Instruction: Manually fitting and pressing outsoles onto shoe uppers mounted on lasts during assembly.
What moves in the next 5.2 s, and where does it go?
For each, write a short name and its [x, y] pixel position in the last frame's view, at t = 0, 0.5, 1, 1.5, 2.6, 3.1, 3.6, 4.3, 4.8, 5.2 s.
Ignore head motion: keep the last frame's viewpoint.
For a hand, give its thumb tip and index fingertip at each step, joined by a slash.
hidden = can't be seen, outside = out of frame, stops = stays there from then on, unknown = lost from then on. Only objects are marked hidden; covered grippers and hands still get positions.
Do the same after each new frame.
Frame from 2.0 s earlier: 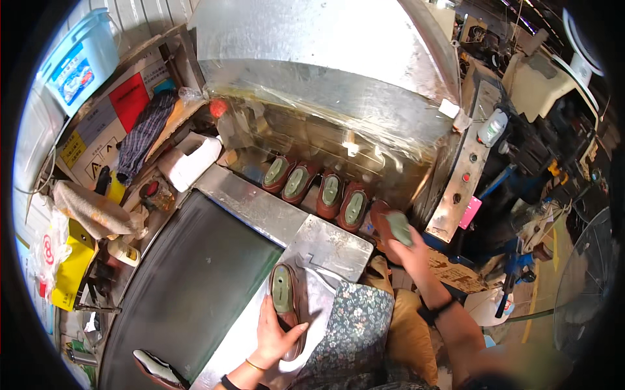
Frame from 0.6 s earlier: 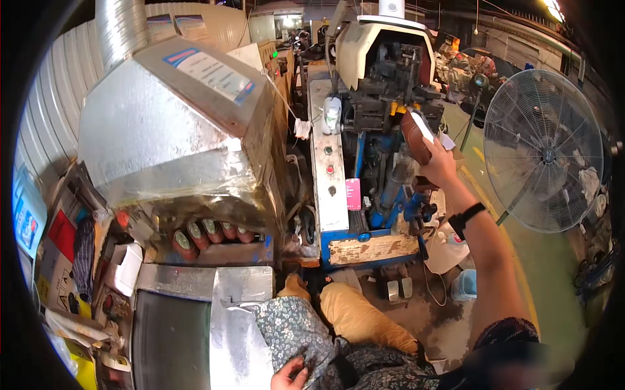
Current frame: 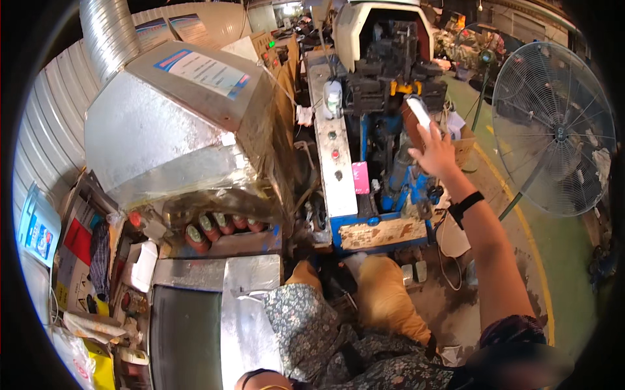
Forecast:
brown leather shoe on green last: [417, 121] [410, 111] hidden hidden hidden hidden hidden [422, 139] stops
brown leather shoe on green last: outside outside outside outside [268, 334] [276, 334] [283, 331] stops
left hand: outside outside [261, 355]/[251, 346] outside [310, 319]/[286, 300] [295, 318]/[285, 299] [298, 315]/[286, 303] [292, 323]/[281, 309] [286, 331]/[278, 319] [290, 324]/[280, 312]
right hand: [414, 152]/[420, 125] [409, 136]/[414, 112] [422, 106]/[424, 89] [368, 256]/[364, 247] [295, 312]/[288, 300] [331, 312]/[326, 314] [309, 320]/[318, 315] [337, 341]/[340, 332] [329, 329]/[333, 348] [326, 338]/[331, 331]

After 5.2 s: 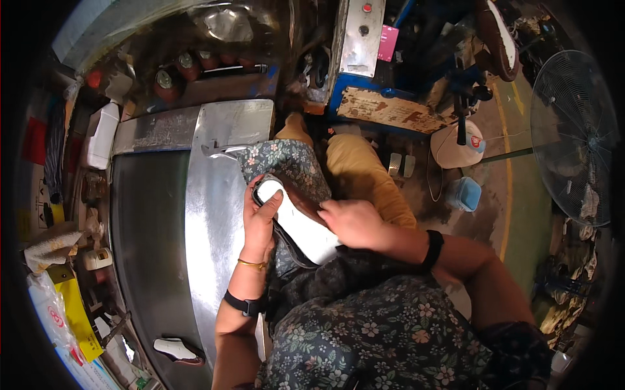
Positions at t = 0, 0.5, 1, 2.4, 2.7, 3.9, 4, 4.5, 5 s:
brown leather shoe on green last: [498, 39] [498, 39] [498, 39] [498, 39] [498, 39] [318, 210] [295, 179] [233, 78] [233, 78]
brown leather shoe on green last: [297, 220] [294, 219] [282, 210] [272, 219] [218, 221] [199, 225] [205, 228] [216, 226] [512, 18]
left hand: [279, 194]/[265, 176] [251, 193]/[258, 177] [250, 202]/[261, 205] [271, 231]/[275, 212] [241, 244]/[213, 228] [241, 237]/[218, 225] [227, 234]/[203, 227] [206, 218]/[199, 212] [291, 237]/[285, 220]
right hand: [322, 220]/[328, 211] [310, 213]/[307, 196] [293, 208]/[296, 186] [306, 190]/[294, 189] [475, 58]/[477, 47] [360, 207]/[347, 188] [343, 162]/[327, 156] [235, 214]/[231, 174] [482, 53]/[494, 24]

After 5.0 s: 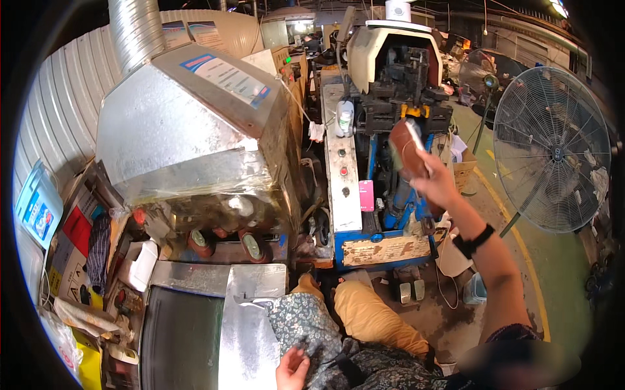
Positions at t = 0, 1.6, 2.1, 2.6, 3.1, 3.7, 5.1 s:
brown leather shoe on green last: [411, 152] hidden [425, 155] stops
brown leather shoe on green last: hidden outside [259, 332] [303, 337] [302, 330] [305, 333] [313, 339]
left hand: [305, 360]/[300, 350] outside [296, 357]/[267, 343] [291, 311]/[289, 308] [311, 321]/[287, 302] [301, 319]/[287, 301] [295, 320]/[287, 308]
right hand: [414, 185]/[416, 153] [379, 189]/[371, 184] [260, 279]/[258, 272] [300, 308]/[294, 300] [299, 311]/[291, 302] [328, 319]/[324, 323] [328, 335]/[324, 328]

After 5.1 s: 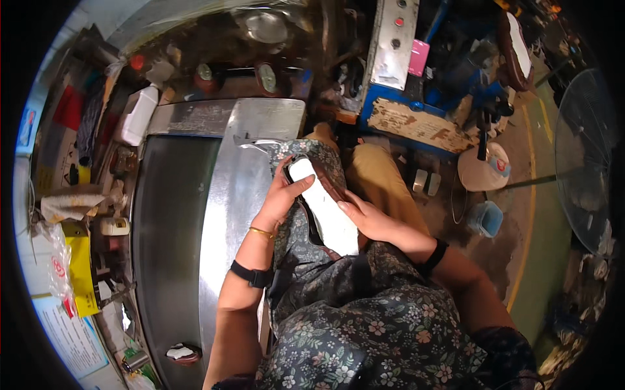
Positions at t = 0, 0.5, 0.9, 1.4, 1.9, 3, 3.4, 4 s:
brown leather shoe on green last: [514, 51] [514, 51] [514, 51] [514, 51] [479, 43] [242, 86] stops
brown leather shoe on green last: [323, 207] [287, 200] [288, 193] [227, 203] [217, 223] [217, 223] [209, 216] [517, 30]
left hand: [305, 174]/[298, 156] [283, 168]/[282, 164] [293, 188]/[282, 178] [256, 246]/[220, 220] [314, 212]/[307, 190] [251, 148]/[229, 123] [212, 200]/[210, 196] [316, 219]/[318, 210]
right hand: [340, 204]/[337, 192] [305, 197]/[314, 172] [313, 189]/[312, 169] [425, 69]/[424, 59] [476, 93]/[490, 62] [370, 195]/[368, 192] [301, 213]/[295, 195] [508, 62]/[521, 38]

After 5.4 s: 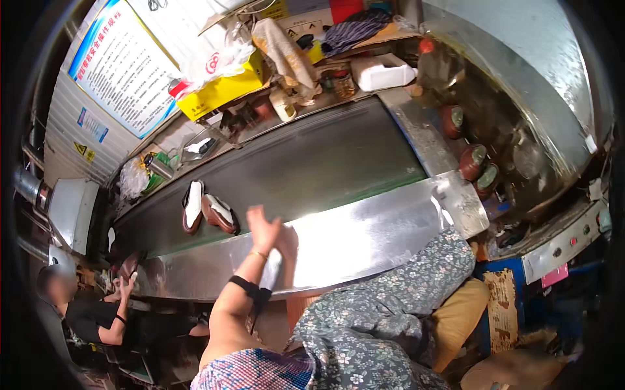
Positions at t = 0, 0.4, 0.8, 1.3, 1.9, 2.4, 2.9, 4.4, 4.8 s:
brown leather shoe on green last: [220, 214] [225, 205] [437, 241] [459, 303] [465, 288] [447, 296] [442, 294] [435, 287] [441, 282]
left hand: [284, 222]/[269, 208] [240, 216]/[235, 215] [390, 280]/[398, 246] [454, 282]/[464, 263] [448, 288]/[459, 254] [451, 281]/[463, 261] [446, 282]/[456, 262] [422, 273]/[408, 278] [414, 303]/[422, 279]

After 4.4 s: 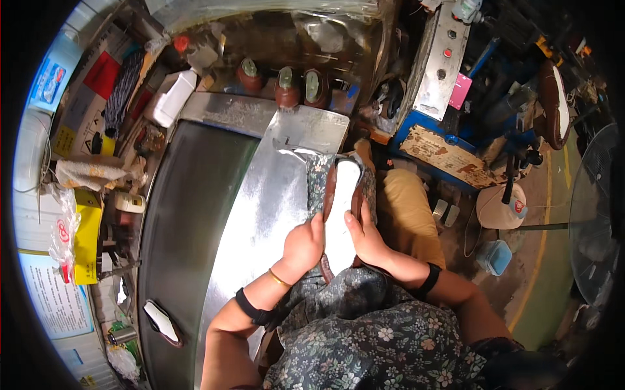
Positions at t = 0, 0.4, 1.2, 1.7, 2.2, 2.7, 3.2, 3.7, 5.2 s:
brown leather shoe on green last: [554, 104] [554, 104] [559, 93] [355, 249] [363, 106] [324, 82] stops
brown leather shoe on green last: [343, 216] [342, 209] [266, 215] [266, 215] [266, 211] [254, 217] [539, 85] [550, 88] hidden
brown leather shoe on green last: [162, 323] [162, 323] [162, 323] [162, 323] [162, 323] [162, 323] hidden hidden [158, 299]
left hand: [323, 216]/[322, 228] [341, 245]/[329, 221] [336, 248]/[335, 230] [352, 237]/[342, 223] [280, 214]/[244, 199] [241, 212]/[245, 204] [334, 244]/[335, 229] [334, 243]/[334, 232] [178, 305]/[166, 317]
right hand: [347, 215]/[361, 194] [350, 210]/[358, 190] [536, 124]/[560, 108] [396, 242]/[375, 206] [377, 120]/[382, 111] [303, 155]/[308, 127] [528, 119]/[542, 91] [540, 105]/[546, 84] unknown

